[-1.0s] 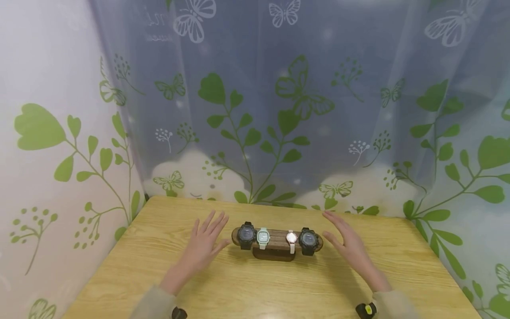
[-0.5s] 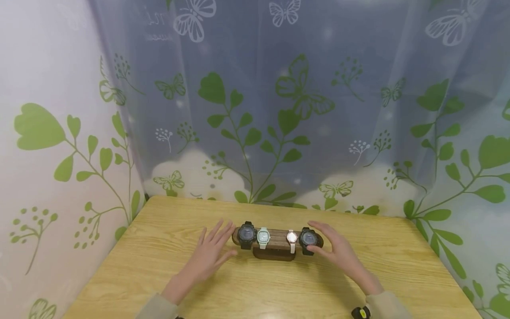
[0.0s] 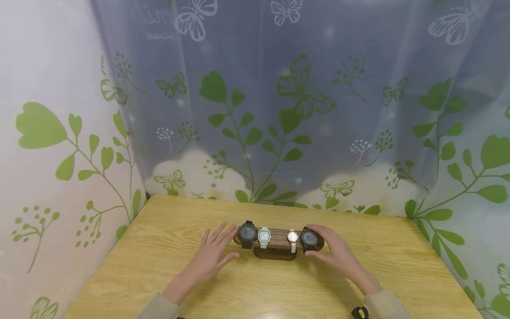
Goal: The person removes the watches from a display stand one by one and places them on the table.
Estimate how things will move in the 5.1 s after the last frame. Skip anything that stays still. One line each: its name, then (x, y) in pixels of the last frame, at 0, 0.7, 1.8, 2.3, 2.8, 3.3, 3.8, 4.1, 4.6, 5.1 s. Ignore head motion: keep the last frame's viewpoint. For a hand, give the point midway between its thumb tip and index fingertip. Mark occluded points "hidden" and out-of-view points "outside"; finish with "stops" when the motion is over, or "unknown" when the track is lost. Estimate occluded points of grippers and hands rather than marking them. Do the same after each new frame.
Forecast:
black digital watch: (310, 239) (314, 239) (347, 242) (357, 244) (364, 249) (362, 255) (362, 257) (362, 260) (362, 261) (366, 261)
right hand: (304, 235) (307, 235) (339, 237) (348, 240) (355, 245) (353, 248) (352, 250) (352, 252) (351, 253) (349, 243)

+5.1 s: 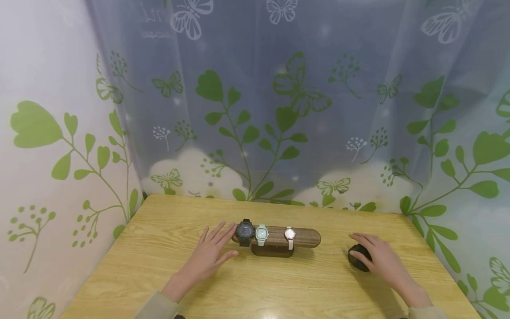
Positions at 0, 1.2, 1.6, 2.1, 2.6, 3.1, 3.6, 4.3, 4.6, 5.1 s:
small rose-gold watch with white strap: (289, 236) (289, 236) (289, 236) (289, 236) (290, 235) (294, 236) (305, 236) (316, 237) (322, 236) (344, 234)
right hand: (345, 240) (303, 222) (289, 226) (284, 231) (283, 231) (288, 233) (298, 233) (308, 233) (315, 232) (335, 231)

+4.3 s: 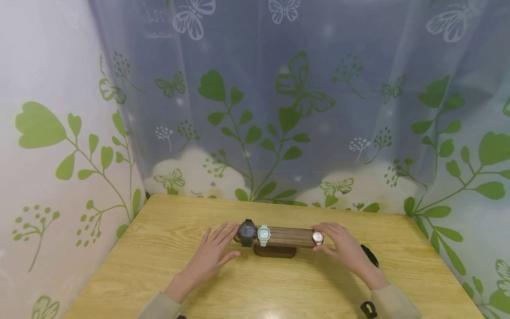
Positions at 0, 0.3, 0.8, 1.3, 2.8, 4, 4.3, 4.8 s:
small rose-gold watch with white strap: (318, 237) (325, 237) (347, 235) (371, 235) (390, 259) (397, 264) stops
right hand: (310, 234) (318, 233) (337, 231) (361, 232) (379, 255) (377, 243) (368, 236) (349, 228)

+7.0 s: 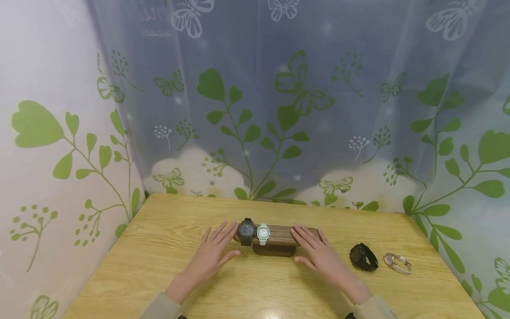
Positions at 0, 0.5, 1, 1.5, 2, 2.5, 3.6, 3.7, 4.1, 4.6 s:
chunky black sports watch: (247, 231) (247, 231) (247, 231) (247, 230) (247, 231) (246, 230) (217, 229) (214, 230) (208, 236) (205, 242)

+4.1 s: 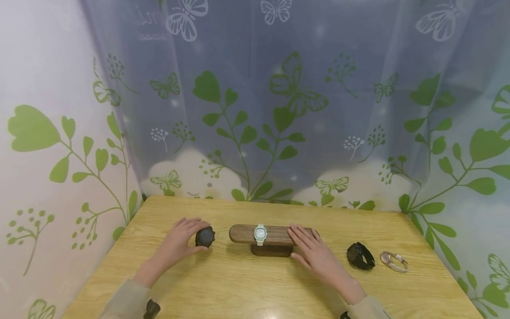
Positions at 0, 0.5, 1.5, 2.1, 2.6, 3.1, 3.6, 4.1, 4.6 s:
chunky black sports watch: (205, 237) (202, 243) (204, 247) (204, 248) (201, 246) stops
left hand: (211, 233) (209, 239) (215, 240) (216, 238) (226, 226) (249, 224) (263, 230) stops

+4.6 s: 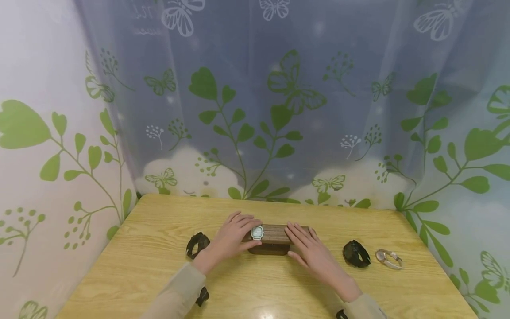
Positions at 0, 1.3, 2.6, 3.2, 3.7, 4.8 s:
mint green square watch: (257, 232) (233, 231) (183, 222) (163, 228) (167, 241) (173, 247)
left hand: (261, 229) (239, 228) (193, 219) (173, 224) (176, 238) (180, 241)

